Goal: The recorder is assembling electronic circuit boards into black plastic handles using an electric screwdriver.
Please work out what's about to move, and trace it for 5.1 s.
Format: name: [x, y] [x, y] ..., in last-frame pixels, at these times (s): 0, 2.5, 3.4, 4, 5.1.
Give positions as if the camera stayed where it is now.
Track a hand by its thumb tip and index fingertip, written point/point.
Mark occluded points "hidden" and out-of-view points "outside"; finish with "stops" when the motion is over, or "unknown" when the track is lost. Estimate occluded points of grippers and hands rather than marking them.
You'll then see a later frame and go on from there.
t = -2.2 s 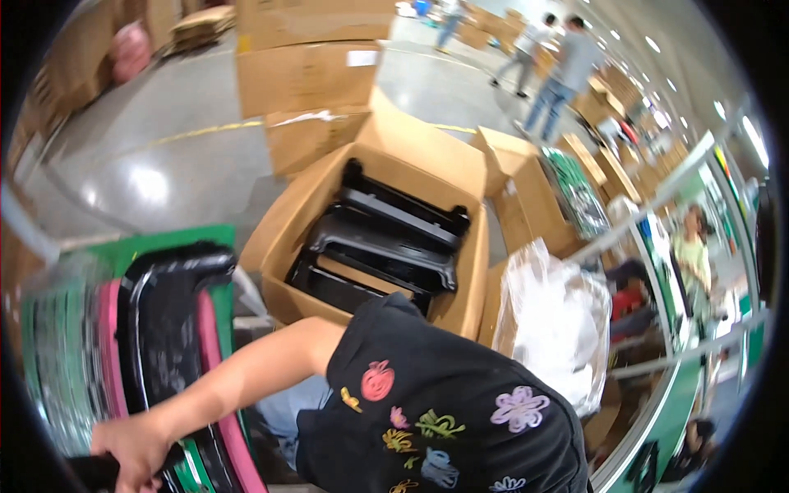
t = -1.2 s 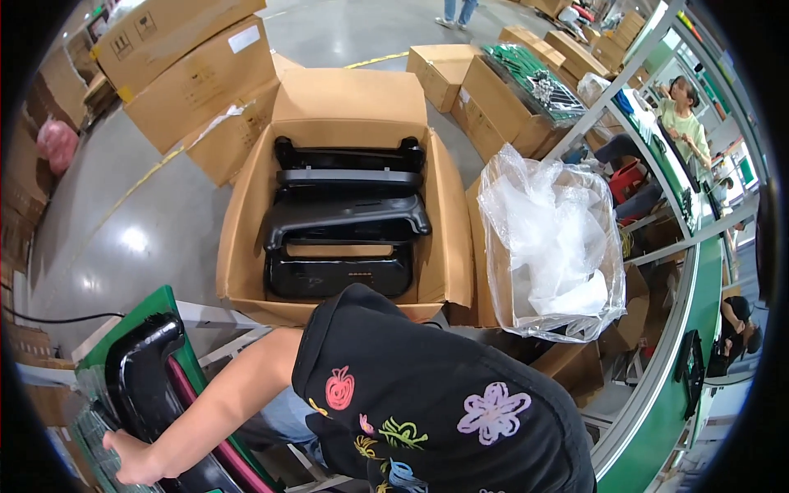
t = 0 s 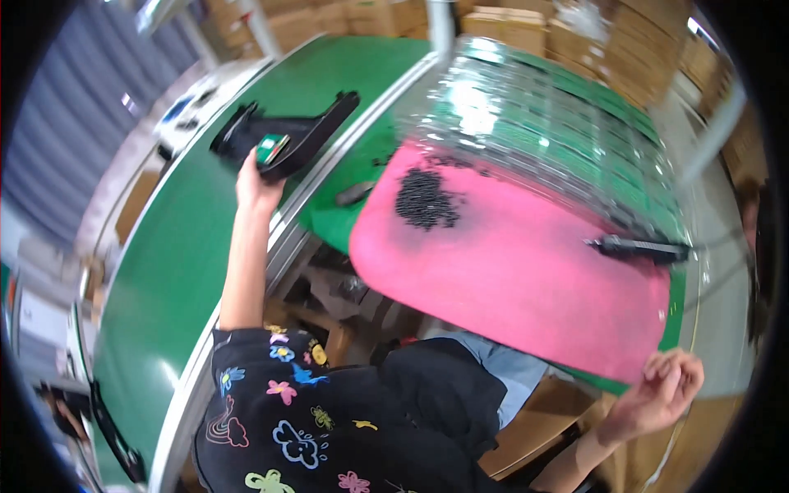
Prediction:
black plastic housing with circuit board: [281, 139] hidden hidden hidden [185, 247]
black plastic housing: hidden [516, 441] [514, 435] [533, 467] [548, 335]
left hand: [252, 149]/[261, 146] [643, 398]/[650, 426] [600, 416]/[606, 437] [504, 392]/[521, 411] [532, 266]/[532, 247]
right hand: [675, 366]/[679, 364] [488, 455]/[495, 465] [478, 440]/[473, 444] [536, 484]/[534, 478] [608, 149]/[614, 132]

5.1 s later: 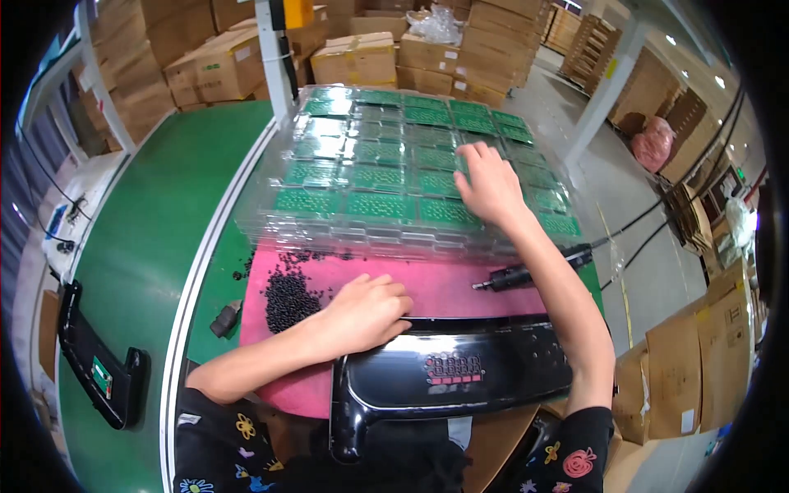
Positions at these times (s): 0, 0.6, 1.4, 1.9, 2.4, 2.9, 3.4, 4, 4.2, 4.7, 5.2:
black plastic housing: [450, 367] [454, 350] [436, 353] stops
green circuit board: hidden [441, 119] [426, 399] [441, 373] [432, 349] [436, 350] [430, 340] stops
black electric screwdriver: [538, 269] [538, 269] [538, 269] [538, 269] [538, 269] [538, 269] [534, 268] [520, 277] [488, 314] [462, 334] [466, 338]
left hand: [405, 325]/[399, 308] [406, 301]/[392, 294] [393, 407]/[433, 388] [397, 382]/[424, 339] [392, 364]/[413, 323] [393, 365]/[416, 323] [335, 276]/[336, 266] [382, 299]/[391, 273] [408, 339]/[419, 317] [382, 312]/[386, 307] [396, 335]/[393, 320]
right hand: [461, 179]/[465, 159] [434, 134]/[439, 108] [458, 389]/[460, 370] [473, 399]/[484, 356] [468, 369]/[475, 333] [469, 370]/[477, 333] [570, 257]/[577, 240] [566, 254]/[550, 243] [555, 302]/[543, 282] [508, 356]/[503, 319] [518, 376]/[532, 336]

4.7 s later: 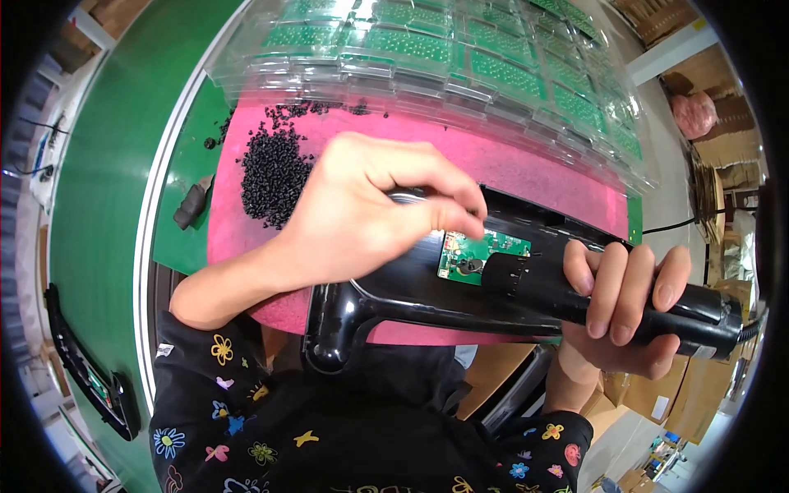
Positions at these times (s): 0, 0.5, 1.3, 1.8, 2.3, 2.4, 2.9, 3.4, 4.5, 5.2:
black electric screwdriver: [610, 302] [618, 312] [618, 301] [643, 264] [637, 255] [634, 253] [620, 298] [605, 291] [570, 218] [604, 300]
left hand: [457, 225]/[467, 219] [464, 259]/[465, 237] [462, 264]/[469, 243] [451, 278]/[454, 261] [442, 262]/[451, 259] [441, 260]/[451, 258] [465, 276]/[466, 253] [467, 259]/[480, 241] [451, 235]/[443, 218] [460, 260]/[471, 240]
right hand: [676, 365]/[674, 299] [682, 401]/[699, 337] [667, 409]/[690, 330] [678, 281]/[669, 231] [654, 262]/[640, 219] [650, 258]/[636, 216] [700, 367]/[699, 307] [687, 364]/[691, 294] [579, 231]/[557, 180] [684, 380]/[689, 298]

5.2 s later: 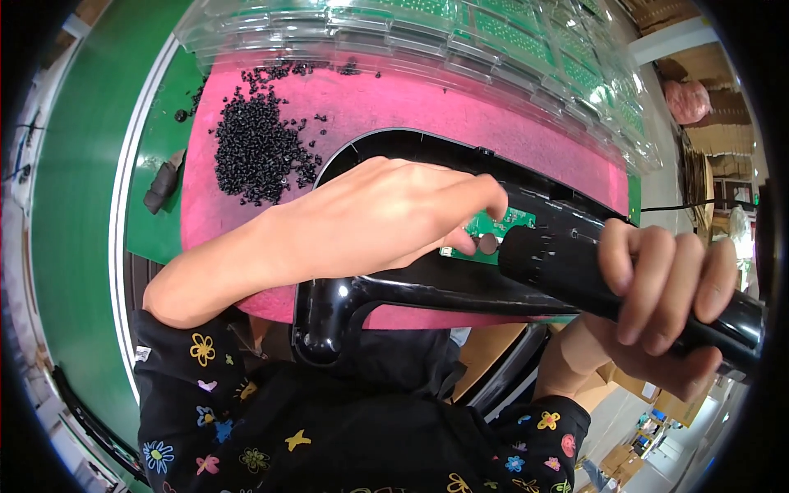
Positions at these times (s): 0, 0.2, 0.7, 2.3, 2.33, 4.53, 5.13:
black electric screwdriver: [629, 296] [611, 284] [608, 288] [646, 289] [645, 290] [620, 169] [620, 169]
left hand: [461, 236]/[473, 214] [454, 221]/[471, 195] [449, 219]/[483, 181] [459, 228]/[488, 198] [456, 222]/[485, 196] [458, 410]/[470, 347] [512, 371]/[514, 377]
right hand: [697, 383]/[708, 300] [653, 364]/[652, 270] [570, 390]/[592, 281] [685, 327]/[676, 278] [681, 316]/[670, 269] [459, 367]/[462, 370] [459, 365]/[463, 369]

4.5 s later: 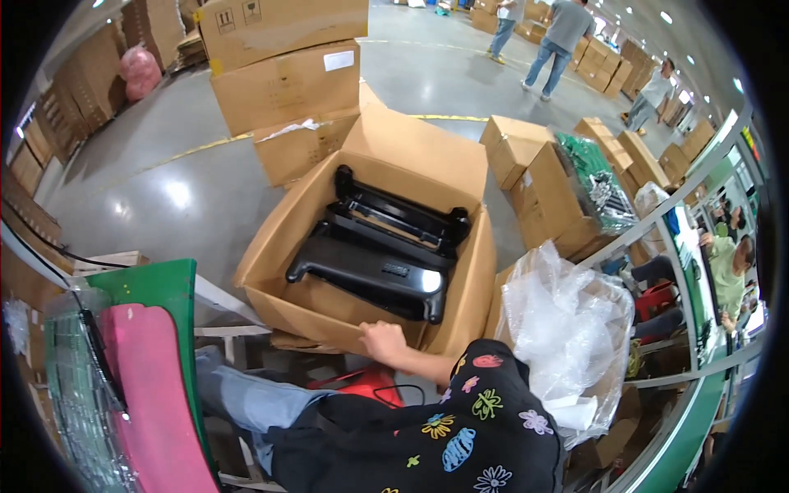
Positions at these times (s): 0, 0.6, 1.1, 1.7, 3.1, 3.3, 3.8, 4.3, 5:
black plastic housing: [370, 269] [370, 269] [370, 269] [339, 291] [197, 432] [197, 426] [208, 427] stops
green circuit board: hidden hidden hidden hidden [49, 354] [52, 354] [87, 471] [200, 475] [176, 463]
right hand: [362, 340]/[367, 332] [358, 343]/[364, 334] [376, 332]/[388, 308] [379, 322]/[380, 319] [63, 369]/[53, 369] [64, 366]/[52, 365] [114, 455]/[87, 453] [178, 438]/[174, 443] [185, 433]/[154, 427]

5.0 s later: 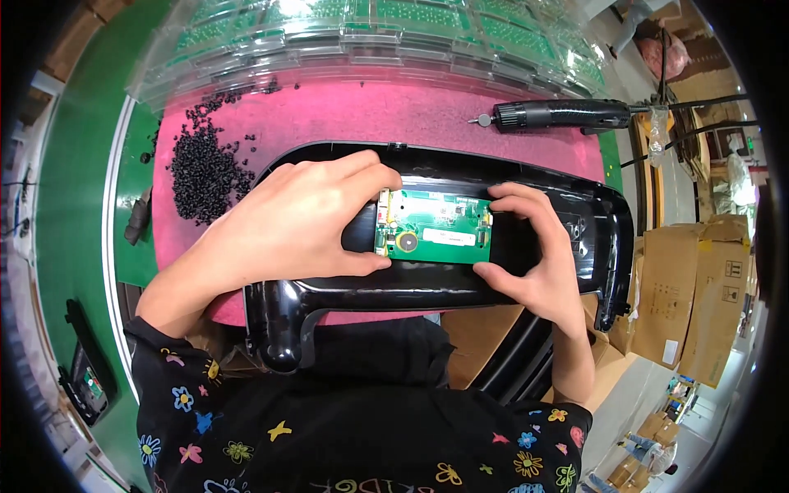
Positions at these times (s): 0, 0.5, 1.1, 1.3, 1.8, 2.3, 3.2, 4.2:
black electric screwdriver: [558, 116] [558, 116] [558, 116] [558, 116] [566, 85] [533, 227] [507, 270] [556, 141]
left hand: [370, 252]/[393, 185] [369, 257]/[391, 195] [378, 252]/[389, 187] [302, 108]/[292, 81] [248, 127]/[247, 125] [374, 183]/[389, 159] [383, 201]/[400, 181] [340, 208]/[392, 197]
right hand: [485, 267]/[497, 207] [486, 263]/[493, 208] [499, 262]/[509, 187] [611, 150]/[632, 121] [584, 58]/[584, 48] [722, 281]/[704, 191] [688, 434]/[725, 322] [591, 142]/[575, 109]

